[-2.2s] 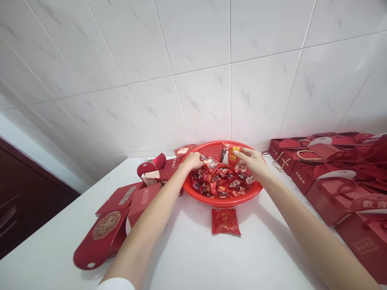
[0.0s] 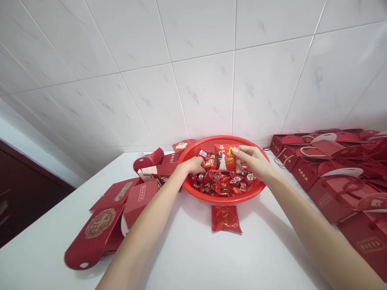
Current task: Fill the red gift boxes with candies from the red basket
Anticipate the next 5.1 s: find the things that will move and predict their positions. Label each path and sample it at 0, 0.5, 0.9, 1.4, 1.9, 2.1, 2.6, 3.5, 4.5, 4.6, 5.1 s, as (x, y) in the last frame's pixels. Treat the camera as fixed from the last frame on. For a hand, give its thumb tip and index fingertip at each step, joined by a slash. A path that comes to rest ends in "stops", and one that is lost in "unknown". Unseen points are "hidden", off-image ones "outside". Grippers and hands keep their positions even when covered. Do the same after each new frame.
red snack packet with bride and groom picture: (226, 158) (235, 149) (235, 149) (234, 150) (234, 151) (235, 150) (235, 149) (236, 149) (235, 149) (235, 149) (243, 141)
left hand: (203, 173)/(203, 174) (207, 156)/(211, 154) (207, 155)/(209, 153) (209, 156)/(211, 155) (200, 157)/(207, 153) (204, 166)/(211, 167) (202, 167)/(210, 166) (210, 156)/(213, 154) (209, 152)/(209, 155) (209, 154)/(209, 158) (227, 168)/(232, 153)
right hand: (231, 149)/(236, 159) (238, 140)/(240, 150) (237, 141)/(240, 150) (235, 141)/(239, 150) (236, 142)/(239, 150) (237, 143)/(239, 150) (237, 142)/(240, 149) (238, 143)/(239, 147) (236, 142)/(239, 147) (237, 142)/(239, 147) (246, 138)/(247, 142)

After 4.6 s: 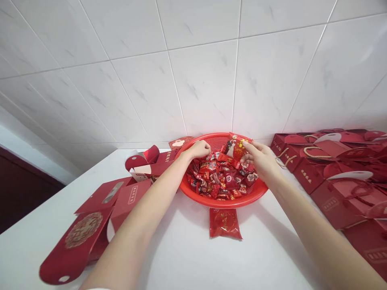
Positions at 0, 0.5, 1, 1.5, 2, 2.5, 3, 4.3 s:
red snack packet with bride and groom picture: (236, 148) (246, 140) (249, 139) (248, 139) (240, 144) (246, 140) (246, 140) (251, 138)
left hand: (208, 153)/(207, 157) (227, 168)/(231, 152) (226, 161)/(227, 155) (221, 146)/(224, 147) (225, 144)/(225, 150) (227, 138)/(223, 145) (226, 141)/(221, 152) (235, 150)/(229, 156)
right hand: (239, 141)/(241, 147) (249, 137)/(249, 141) (253, 137)/(252, 140) (252, 136)/(252, 139) (245, 140)/(245, 145) (251, 139)/(249, 141) (251, 138)/(249, 141) (259, 139)/(254, 138)

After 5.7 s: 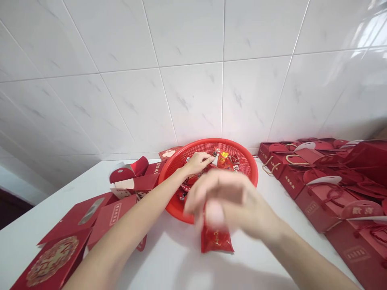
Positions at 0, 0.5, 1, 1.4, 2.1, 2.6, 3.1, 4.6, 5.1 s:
red plastic basket: hidden (208, 179) (209, 179) (210, 180) (210, 180) (211, 182) (212, 185) (207, 153) (205, 154)
red snack packet with bride and groom picture: hidden (223, 159) (218, 159) (216, 152) (216, 153) (215, 154) (211, 157) (206, 156) (204, 156)
red snack packet with white and blue cartoon: hidden hidden hidden (222, 168) (222, 168) (222, 168) (222, 168) (222, 168) (216, 176)

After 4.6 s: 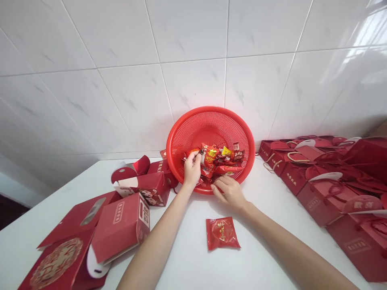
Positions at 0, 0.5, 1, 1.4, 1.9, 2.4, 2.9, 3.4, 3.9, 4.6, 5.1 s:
red snack packet with bride and groom picture: (209, 154) (207, 154) (208, 151) (219, 148) (220, 149) (199, 148) (219, 163) (229, 160) (225, 162) (243, 154) (253, 155)
red snack packet with white and blue cartoon: (227, 169) (221, 174) (221, 171) (232, 168) (234, 165) (230, 150) (231, 155) stops
left hand: (200, 154)/(203, 155) (197, 155)/(201, 154) (198, 151)/(205, 147) (218, 155)/(221, 148) (221, 156)/(221, 149) (195, 147)/(193, 146) (206, 162)/(212, 160) (199, 172)/(204, 160) (196, 164)/(191, 151) (214, 169)/(216, 163) (220, 182)/(221, 165)
right hand: (212, 184)/(213, 191) (231, 173)/(224, 167) (233, 161)/(230, 155) (239, 153)/(239, 148) (242, 149)/(244, 145) (235, 154)/(241, 146) (221, 164)/(222, 162) (232, 157)/(235, 160) (228, 157)/(231, 162) (248, 145)/(249, 151) (256, 147)/(256, 152)

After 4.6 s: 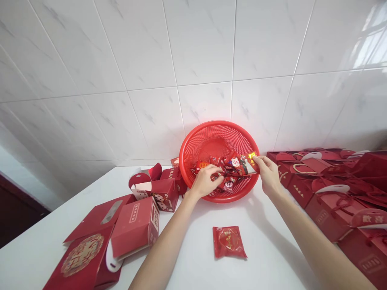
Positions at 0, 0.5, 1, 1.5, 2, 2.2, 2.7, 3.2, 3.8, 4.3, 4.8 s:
red plastic basket: (220, 161) (220, 162) (220, 164) (222, 179) (222, 181) (223, 184) (225, 190) stops
red snack packet with bride and groom picture: (249, 164) (258, 165) (250, 183) (252, 186) (251, 184) (242, 175) (234, 183) (226, 185) hidden hidden hidden
left hand: (221, 177)/(223, 172) (227, 191)/(228, 173) (229, 190)/(225, 172) (223, 178)/(219, 183) (223, 192)/(219, 195) (219, 205)/(220, 203) (222, 210)/(224, 212) (219, 192)/(221, 196) (220, 199)/(225, 194) (224, 213)/(233, 193) (226, 213)/(224, 204)
right hand: (253, 155)/(254, 161) (261, 157)/(261, 162) (245, 175)/(253, 180) (249, 179)/(252, 186) (249, 174)/(256, 180) (243, 168)/(249, 172) (234, 185)/(231, 179) (236, 192)/(231, 194) (243, 205)/(232, 198) (245, 204)/(235, 196) (244, 209)/(230, 203)

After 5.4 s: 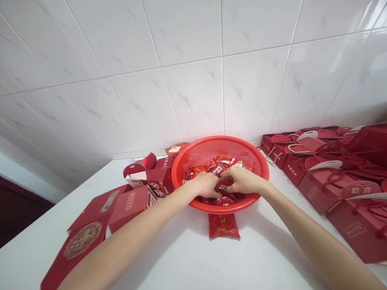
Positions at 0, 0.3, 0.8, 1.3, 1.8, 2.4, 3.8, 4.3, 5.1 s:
small red candy with white label: hidden (223, 165) (227, 161) (232, 155) (236, 154) (234, 156) (233, 158) (233, 158) (231, 156)
small shiny red-orange candy: hidden hidden hidden hidden (220, 176) (223, 160) (225, 161) (222, 158) (222, 158)
left hand: (219, 197)/(215, 193) (216, 196)/(217, 194) (216, 204)/(216, 197) (220, 204)/(215, 200) (222, 185)/(229, 176) (222, 168)/(224, 158) (226, 166)/(227, 160) (221, 157)/(214, 169) (220, 158)/(213, 169)
right hand: (228, 188)/(228, 187) (223, 169)/(230, 174) (220, 164)/(219, 156) (230, 158)/(226, 147) (233, 156)/(234, 150) (230, 158)/(233, 153) (228, 154)/(228, 150) (231, 150)/(230, 150) (233, 161)/(229, 150)

